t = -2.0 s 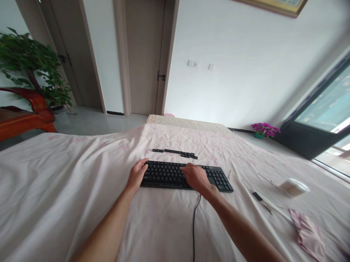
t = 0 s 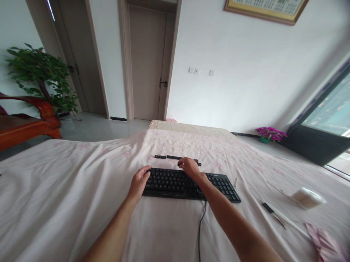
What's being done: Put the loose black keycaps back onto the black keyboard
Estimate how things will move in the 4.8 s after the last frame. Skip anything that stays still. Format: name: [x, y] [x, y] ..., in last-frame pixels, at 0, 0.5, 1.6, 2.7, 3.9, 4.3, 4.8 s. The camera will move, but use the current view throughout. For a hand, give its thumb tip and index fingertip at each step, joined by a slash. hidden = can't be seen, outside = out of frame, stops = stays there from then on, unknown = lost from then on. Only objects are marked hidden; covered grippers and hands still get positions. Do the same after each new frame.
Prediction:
small black keycap: [179, 164] [168, 175] [169, 178] [168, 176] [170, 176] [170, 178] [171, 180]
left hand: [150, 172]/[151, 167] [165, 176]/[166, 174] [168, 178]/[168, 177] [166, 176]/[163, 176] [169, 178]/[163, 171] [170, 179]/[166, 171] [170, 181]/[169, 172]
right hand: [181, 166]/[179, 165] [174, 181]/[170, 173] [173, 181]/[167, 169] [170, 179]/[169, 171] [173, 176]/[171, 179] [171, 179]/[168, 177] [169, 181]/[168, 181]

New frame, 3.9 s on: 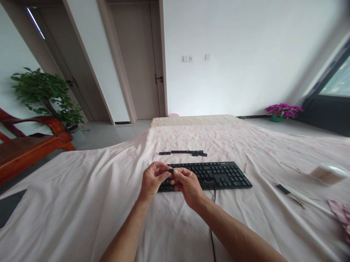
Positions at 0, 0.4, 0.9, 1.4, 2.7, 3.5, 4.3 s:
small black keycap: [171, 171] [171, 173] [173, 175] [173, 175] [171, 176] [196, 181] [192, 182]
left hand: [170, 173]/[165, 167] [172, 174]/[168, 167] [173, 176]/[171, 168] [173, 177]/[172, 170] [172, 176]/[172, 168] [154, 171]/[153, 166] [154, 173]/[154, 167]
right hand: [174, 171]/[174, 174] [173, 174]/[171, 173] [171, 177]/[171, 176] [171, 178]/[172, 178] [174, 180]/[168, 178] [198, 181]/[195, 178] [192, 183]/[192, 182]

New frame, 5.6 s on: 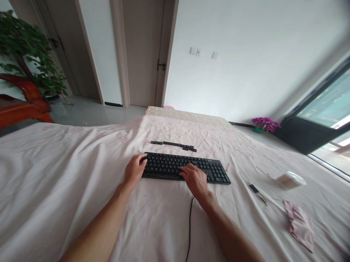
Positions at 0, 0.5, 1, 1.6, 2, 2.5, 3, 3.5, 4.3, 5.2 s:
small black keycap: [184, 148] [184, 148] [184, 148] [184, 148] [185, 148] [184, 148] [184, 148] [182, 150] [187, 172] [186, 172]
right hand: [181, 172]/[181, 170] [182, 175]/[181, 176] [187, 171]/[183, 171] [196, 153]/[194, 151] [187, 148]/[186, 148] [186, 146]/[184, 148] [186, 147]/[184, 149] [183, 151]/[182, 150] [187, 173]/[185, 172] [187, 174]/[187, 177]

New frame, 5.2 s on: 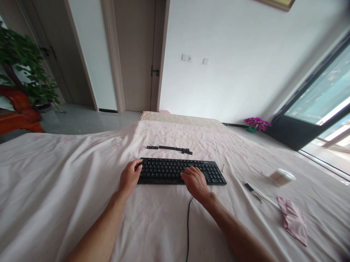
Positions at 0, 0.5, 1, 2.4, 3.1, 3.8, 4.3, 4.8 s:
small black keycap: [183, 152] [183, 152] [183, 152] [183, 152] [183, 153] [179, 156] [183, 166] [186, 176]
right hand: [183, 177]/[183, 180] [182, 177]/[181, 177] [185, 176]/[184, 175] [188, 162]/[184, 163] [184, 151]/[184, 152] [181, 156]/[179, 155] [185, 165]/[183, 163] [187, 176]/[184, 176]

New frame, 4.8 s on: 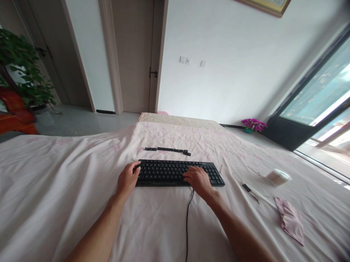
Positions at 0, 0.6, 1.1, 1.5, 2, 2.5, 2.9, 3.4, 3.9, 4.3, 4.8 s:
long black keycap: [187, 154] [187, 154] [187, 154] [187, 154] [187, 154] [187, 154] [188, 154] [182, 157] [182, 155] [182, 154] [190, 171]
right hand: [185, 177]/[183, 177] [184, 178]/[184, 180] [186, 176]/[184, 176] [184, 177]/[183, 179] [188, 181]/[182, 178] [194, 158]/[190, 156] [190, 155]/[190, 153] [187, 157]/[185, 156] [182, 158]/[181, 155] [183, 155]/[181, 155] [192, 173]/[188, 169]

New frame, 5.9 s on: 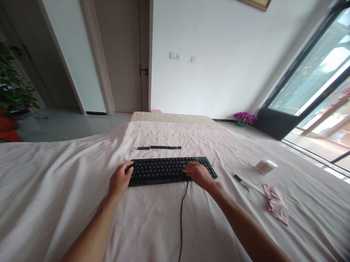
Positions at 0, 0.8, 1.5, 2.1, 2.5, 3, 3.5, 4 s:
left hand: [131, 168]/[132, 163] [131, 168]/[132, 163] [131, 168]/[133, 163] [133, 168]/[135, 163] [149, 179]/[150, 166] [159, 191]/[157, 173] [138, 186]/[138, 173] [136, 185]/[135, 174]
right hand: [187, 174]/[184, 175] [185, 173]/[184, 175] [194, 174]/[184, 171] [199, 179]/[190, 170] [201, 175]/[195, 168] [202, 176]/[196, 169] stops

